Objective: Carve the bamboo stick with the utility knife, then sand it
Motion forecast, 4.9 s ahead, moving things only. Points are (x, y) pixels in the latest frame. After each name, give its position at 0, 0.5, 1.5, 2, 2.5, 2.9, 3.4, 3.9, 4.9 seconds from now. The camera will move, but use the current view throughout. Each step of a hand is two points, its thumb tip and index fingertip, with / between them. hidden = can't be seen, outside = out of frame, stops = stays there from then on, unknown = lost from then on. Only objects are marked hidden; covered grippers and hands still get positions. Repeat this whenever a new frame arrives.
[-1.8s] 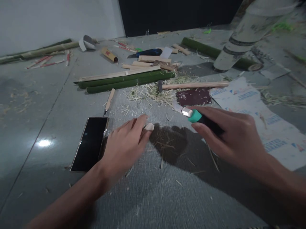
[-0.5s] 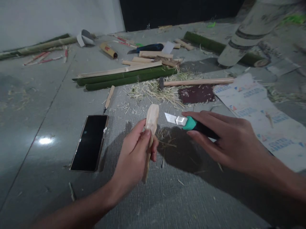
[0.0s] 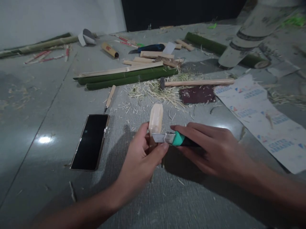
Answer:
pale carved bamboo stick: (155, 127) (157, 128) (156, 128) (156, 128) (156, 129) (153, 133) (154, 131) (154, 130) (148, 132)
green and black utility knife: (181, 139) (180, 141) (181, 145) (181, 145) (181, 146) (189, 139) (182, 143) stops
left hand: (169, 141)/(165, 129) (171, 142)/(166, 132) (173, 144)/(165, 133) (173, 144)/(163, 131) (173, 143)/(163, 137) (169, 143)/(161, 144) (170, 147)/(163, 133) (169, 144)/(163, 142) (170, 145)/(160, 140)
right hand: (183, 144)/(174, 132) (182, 145)/(173, 133) (183, 149)/(174, 135) (182, 150)/(174, 134) (181, 152)/(174, 134) (187, 144)/(181, 125) (184, 145)/(174, 132) (183, 146)/(175, 133) (186, 145)/(176, 131)

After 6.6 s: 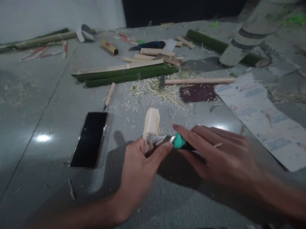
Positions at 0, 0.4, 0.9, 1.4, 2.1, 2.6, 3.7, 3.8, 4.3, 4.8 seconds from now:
pale carved bamboo stick: (151, 130) (153, 132) (152, 137) (156, 132) (160, 132) (157, 137) (178, 110) (166, 120) (162, 116) (168, 108)
green and black utility knife: (181, 141) (223, 100) (203, 116) (206, 120) (195, 134) (184, 141) (239, 109) (232, 121) (203, 123) (206, 124)
left hand: (171, 140)/(160, 157) (163, 136)/(163, 146) (158, 138)/(157, 128) (161, 134)/(167, 130) (161, 132)/(161, 144) (161, 136)/(163, 142) (133, 105)/(165, 115) (164, 139)/(174, 117) (169, 145)/(169, 137) (166, 141)/(170, 138)
right hand: (181, 145)/(174, 131) (215, 106)/(216, 88) (200, 123)/(193, 108) (210, 119)/(202, 129) (194, 139)/(194, 144) (180, 145)/(179, 139) (206, 114)/(208, 117) (197, 121)/(202, 126) (182, 132)/(188, 134) (189, 127)/(193, 135)

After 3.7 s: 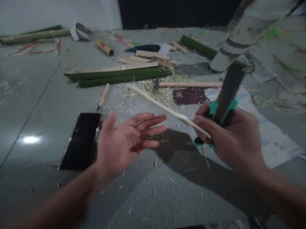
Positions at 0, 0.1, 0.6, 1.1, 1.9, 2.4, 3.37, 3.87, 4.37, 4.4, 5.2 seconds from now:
pale carved bamboo stick: (170, 111) (158, 121) (154, 117) (160, 110) (150, 115) (150, 113) (160, 115) (154, 115) (157, 112) (157, 112) (159, 117)
green and black utility knife: (223, 111) (217, 122) (192, 124) (194, 125) (191, 127) (172, 144) (175, 146) (176, 146) (174, 146) stops
left hand: (125, 106)/(156, 117) (153, 140)/(165, 118) (160, 146)/(160, 138) (158, 142)/(162, 139) (159, 142)/(161, 138) (165, 148)/(160, 140) (165, 146)/(169, 146) (165, 146)/(164, 146) (170, 147)/(167, 139) (169, 147)/(167, 139) (169, 146)/(170, 147)
right hand: (194, 116)/(197, 118) (187, 122)/(191, 127) (172, 133)/(178, 135) (179, 128)/(183, 135) (185, 130)/(182, 135) (172, 152)/(166, 145) (177, 153)/(170, 145) (177, 152)/(170, 143) (176, 152)/(167, 142) (176, 152)/(167, 141) (176, 152)/(172, 145)

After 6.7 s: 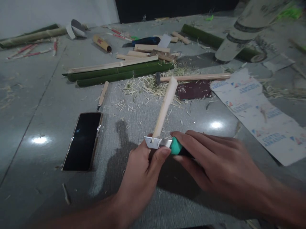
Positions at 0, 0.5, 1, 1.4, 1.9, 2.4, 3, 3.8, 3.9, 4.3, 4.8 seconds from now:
pale carved bamboo stick: (163, 115) (160, 116) (161, 116) (164, 116) (171, 116) (171, 115) (169, 118) (168, 114) (165, 115) (160, 112) (156, 110)
green and black utility knife: (177, 146) (176, 141) (178, 142) (184, 135) (184, 137) (184, 137) (182, 139) (185, 138) (188, 134) (207, 118) (193, 126)
left hand: (168, 143)/(168, 153) (167, 143)/(163, 158) (171, 143)/(170, 153) (166, 141)/(164, 146) (159, 138)/(159, 153) (159, 137)/(164, 144) (159, 138)/(159, 152) (158, 136)/(160, 150) (158, 136)/(162, 143) (156, 134)/(161, 133) (157, 136)/(161, 131)
right hand: (179, 154)/(175, 146) (178, 145)/(173, 135) (180, 150)/(172, 141) (186, 140)/(178, 140) (181, 142)/(171, 123) (182, 142)/(172, 123) (180, 145)/(167, 127) (180, 142)/(171, 120) (182, 140)/(177, 116) (195, 121)/(192, 108) (185, 129)/(187, 126)

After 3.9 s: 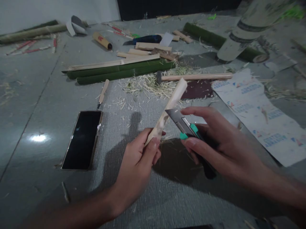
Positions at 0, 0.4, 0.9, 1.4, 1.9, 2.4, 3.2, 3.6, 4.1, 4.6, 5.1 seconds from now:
pale carved bamboo stick: (166, 114) (162, 111) (158, 109) (158, 110) (156, 110) (165, 133) (153, 157) (154, 157) (156, 159) (157, 162) (158, 158)
green and black utility knife: (190, 134) (209, 118) (195, 125) (194, 124) (196, 126) (254, 107) (181, 143) (179, 142) (180, 145) stops
left hand: (159, 136)/(163, 143) (157, 134)/(162, 132) (158, 135)/(162, 131) (160, 137)/(163, 130) (160, 138)/(160, 129) (157, 134)/(156, 141) (154, 129)/(145, 146) (156, 128)/(150, 145) (158, 131)/(154, 141) (158, 132)/(153, 143) (157, 129)/(153, 139)
right hand: (183, 140)/(179, 115) (197, 121)/(194, 108) (186, 129)/(188, 126) (186, 129)/(188, 128) (185, 131)/(185, 127) (225, 108)/(236, 97) (181, 145)/(174, 144) (175, 144)/(173, 144) (175, 146)/(176, 148) (175, 147)/(178, 150) (176, 146)/(182, 151)

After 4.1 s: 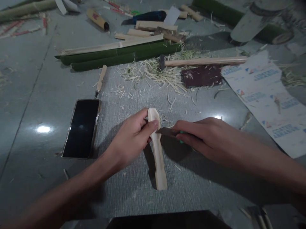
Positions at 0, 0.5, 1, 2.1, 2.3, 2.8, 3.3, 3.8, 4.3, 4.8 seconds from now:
pale carved bamboo stick: (157, 149) (158, 152) (159, 147) (158, 147) (157, 147) (157, 148) (155, 145) (155, 143) stops
green and black utility knife: (183, 135) (183, 136) (184, 136) (184, 138) (195, 132) (183, 137) (181, 136) (180, 135) stops
left hand: (160, 120)/(155, 131) (160, 122)/(154, 133) (159, 118)/(155, 129) (158, 117)/(154, 127) (157, 117)/(154, 126) (156, 115)/(153, 126) (154, 115)/(153, 125) (153, 115)/(150, 124) stops
right hand: (178, 136)/(179, 138) (178, 137)/(181, 141) (178, 136)/(184, 141) (178, 140)/(181, 143) (186, 135)/(184, 132) (176, 143)/(178, 137) (172, 141)/(176, 135) (170, 140)/(179, 137) (173, 139)/(179, 137) (171, 138)/(178, 135)

